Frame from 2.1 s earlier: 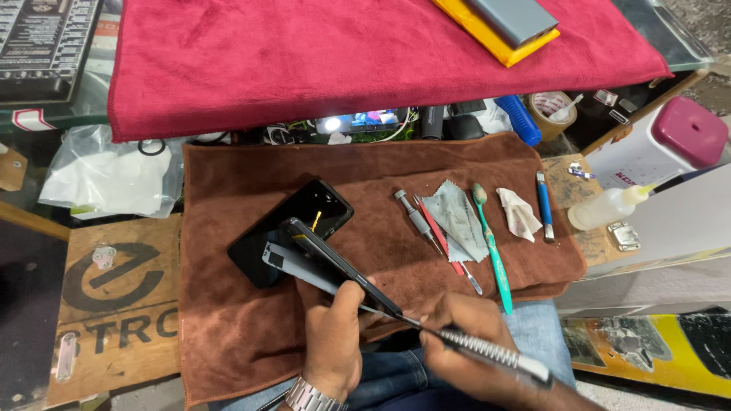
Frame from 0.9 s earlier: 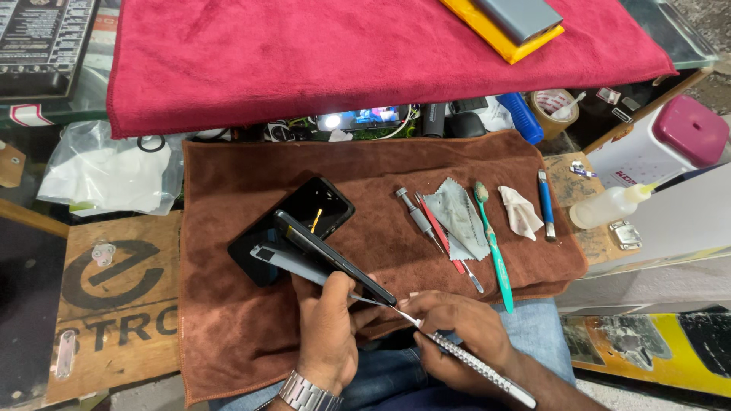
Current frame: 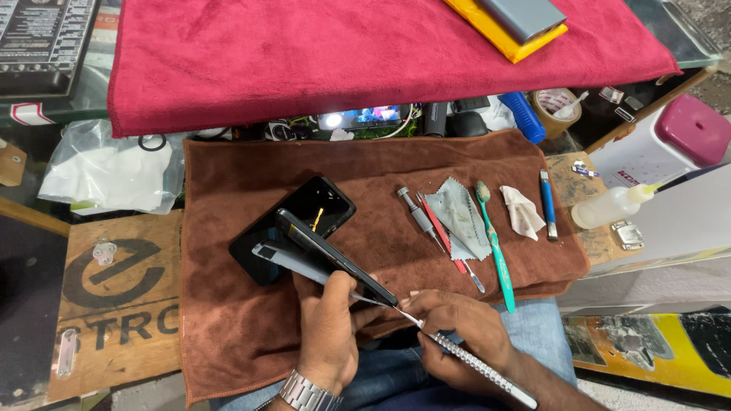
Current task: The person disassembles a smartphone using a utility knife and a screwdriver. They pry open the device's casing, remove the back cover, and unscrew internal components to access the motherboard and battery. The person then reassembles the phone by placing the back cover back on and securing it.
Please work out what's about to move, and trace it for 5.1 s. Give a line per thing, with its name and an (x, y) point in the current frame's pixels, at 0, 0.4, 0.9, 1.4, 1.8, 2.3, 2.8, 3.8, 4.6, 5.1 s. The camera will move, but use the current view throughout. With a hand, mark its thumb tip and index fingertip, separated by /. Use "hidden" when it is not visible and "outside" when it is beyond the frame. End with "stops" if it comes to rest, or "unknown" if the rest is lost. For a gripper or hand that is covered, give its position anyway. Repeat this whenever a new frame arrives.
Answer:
silver and black utility knife: (471, 362) (477, 332) (470, 367) (460, 370) (464, 368) (462, 371) (470, 371) (457, 372) (456, 373) (465, 354)
left hand: (353, 271)/(357, 269) (346, 277)/(339, 264) (340, 269)/(348, 268) (340, 269)/(350, 268) (344, 274)/(354, 267) (346, 272)/(354, 264) (340, 271)/(346, 263) stops
right hand: (421, 337)/(433, 332) (422, 327)/(428, 318) (412, 341)/(429, 336) (411, 345)/(420, 340) (415, 339)/(421, 335) (417, 337)/(422, 335) (416, 338)/(427, 336) (411, 338)/(412, 337) (408, 342)/(414, 337) (404, 338)/(420, 333)

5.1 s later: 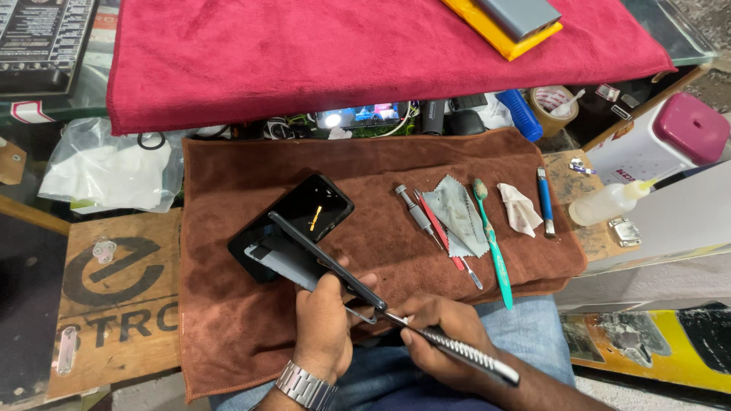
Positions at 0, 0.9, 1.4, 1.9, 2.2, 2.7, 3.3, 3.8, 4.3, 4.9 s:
silver and black utility knife: (463, 351) (454, 373) (457, 339) (454, 368) (455, 373) (449, 376) (442, 374) (440, 333) (451, 325) (477, 279)
smartphone body with exposed battery: (328, 260) (327, 260) (328, 261) (327, 260) (326, 259) (326, 259) (333, 260) (337, 256) (363, 251) (396, 244)
grey phone back cover: (303, 274) (304, 271) (305, 271) (304, 272) (304, 271) (303, 271) (310, 272) (314, 265) (336, 272) (345, 267)
left hand: (337, 268)/(345, 262) (335, 270)/(345, 261) (338, 271)/(335, 257) (336, 267)/(345, 261) (337, 269)/(343, 261) (335, 269)/(340, 261) (342, 273)/(344, 261) (349, 273)/(350, 260) (366, 292)/(361, 258) (368, 283)/(376, 264)
right hand: (402, 335)/(418, 330) (410, 336)/(410, 333) (400, 331)/(413, 326) (404, 340)/(407, 335) (408, 338)/(411, 336) (408, 337)/(412, 339) (404, 333)/(409, 337) (386, 320)/(399, 298) (404, 311)/(397, 287) (432, 268)/(424, 253)

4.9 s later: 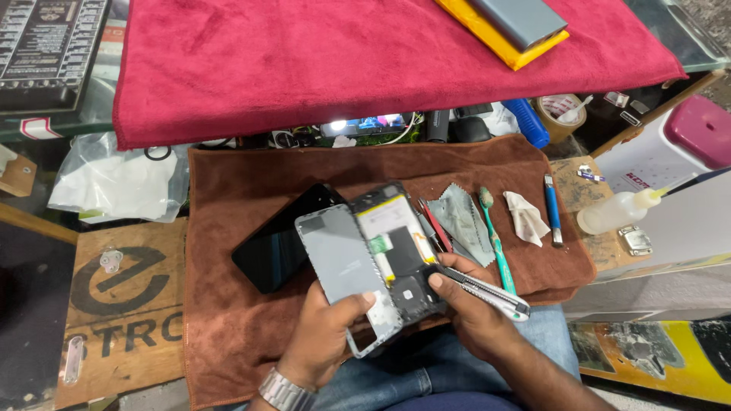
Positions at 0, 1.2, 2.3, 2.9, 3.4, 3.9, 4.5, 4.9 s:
silver and black utility knife: (482, 290) (488, 294) (479, 322) (521, 237) (485, 215) hidden hidden hidden
smartphone body with exposed battery: (400, 253) (414, 254) (397, 265) (398, 267) (398, 267) (398, 267) (401, 263) (398, 276)
grey phone back cover: (347, 277) (312, 261) (340, 274) (351, 288) (344, 285) (334, 274) (312, 293) (312, 293)
small silver screwdriver: (422, 225) (422, 225) (422, 225) (422, 225) (422, 225) (425, 217) (458, 209) (464, 225)
left hand: (371, 294)/(379, 274) (306, 274)/(290, 251) (355, 299)/(317, 240) (360, 323)/(327, 255) (356, 313)/(331, 265) (358, 312)/(344, 256) (443, 325)/(381, 258) (392, 353)/(374, 265)
right hand: (435, 278)/(428, 262) (437, 275)/(430, 265) (434, 284)/(431, 280) (535, 213)/(545, 207) (482, 221)/(492, 209) (428, 236)/(435, 219) (450, 221)/(458, 210) (459, 234)/(481, 198)

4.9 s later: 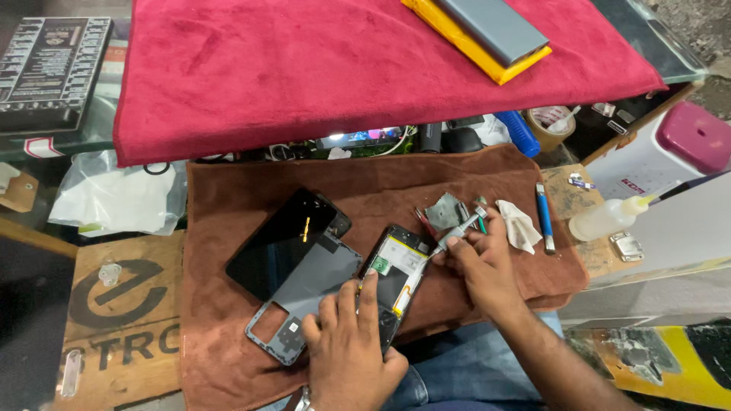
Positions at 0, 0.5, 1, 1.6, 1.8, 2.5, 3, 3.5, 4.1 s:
smartphone body with exposed battery: (394, 282) (402, 288) (392, 297) (392, 297) (392, 297) (392, 297) (392, 297) (394, 290) (390, 306)
grey phone back cover: (304, 297) (304, 297) (318, 285) (340, 287) (340, 287) (340, 287) (347, 265) (335, 252) (335, 252)
small silver screwdriver: (458, 232) (465, 237) (462, 238) (451, 221) (424, 221) (412, 224) (405, 228) (407, 233) (417, 234)
glossy black phone screen: (287, 243) (287, 243) (287, 243) (300, 237) (299, 239) (273, 242) (258, 252) stops
left hand: (389, 357)/(370, 272) (387, 366)/(385, 288) (310, 352)/(293, 299) (303, 286)/(279, 199) (307, 283)/(280, 196) (286, 275)/(242, 199) (345, 276)/(332, 253) (407, 324)/(370, 277) (347, 258)/(340, 226)
right hand: (454, 241)/(474, 205) (461, 243)/(495, 202) (456, 246)/(490, 206) (441, 238)/(479, 193) (420, 234)/(448, 190) (409, 240)/(417, 199) (404, 221)/(415, 208) (415, 243)/(417, 218) (424, 250)/(422, 218)

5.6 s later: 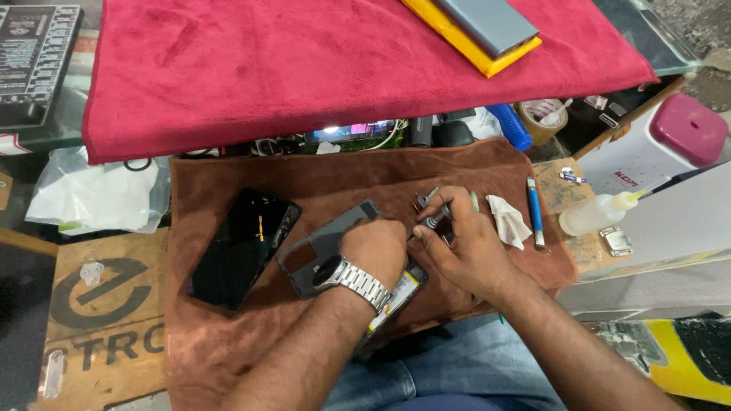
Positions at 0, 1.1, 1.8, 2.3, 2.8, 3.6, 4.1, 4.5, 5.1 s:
small silver screwdriver: (433, 220) (393, 229) (398, 225) (427, 226) (424, 232) (414, 233) (412, 235) (396, 235) (411, 234)
left hand: (398, 247)/(395, 246) (330, 259)/(333, 231) (353, 260)/(351, 248) (384, 251)/(382, 251) (395, 245)/(391, 232) (335, 245)/(334, 225) (337, 252)/(343, 234) (346, 264)/(343, 232) (355, 254)/(351, 238)
right hand: (420, 231)/(433, 203) (395, 244)/(395, 219) (394, 239)/(396, 211) (424, 233)/(436, 213) (419, 239)/(427, 224) (407, 247)/(411, 228) (406, 246)/(412, 233) (402, 251)/(393, 233) (416, 251)/(417, 226)

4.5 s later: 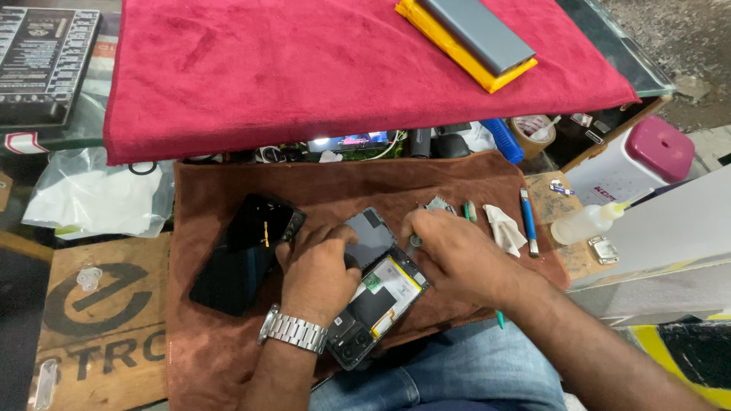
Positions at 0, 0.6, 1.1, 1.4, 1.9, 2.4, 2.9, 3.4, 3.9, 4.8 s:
small silver screwdriver: (413, 242) (425, 242) (437, 243) (451, 240) (453, 244) (445, 247) (440, 246) (436, 244) (439, 247) (446, 257)
left hand: (358, 271)/(355, 240) (367, 262)/(364, 246) (415, 268)/(408, 261) (403, 255)/(406, 263) (414, 249)/(412, 253) (407, 256)/(408, 256) (404, 256)/(410, 249) (414, 269)/(416, 255) (410, 273)/(409, 261) (418, 264)/(413, 249)
right hand: (419, 257)/(411, 240) (429, 258)/(432, 234) (439, 260)/(442, 236) (444, 244)/(456, 229) (447, 250)/(456, 235) (439, 252)/(444, 242) (424, 257)/(428, 242) (429, 254)/(436, 239) (428, 255)/(438, 238) (444, 266)/(449, 256)

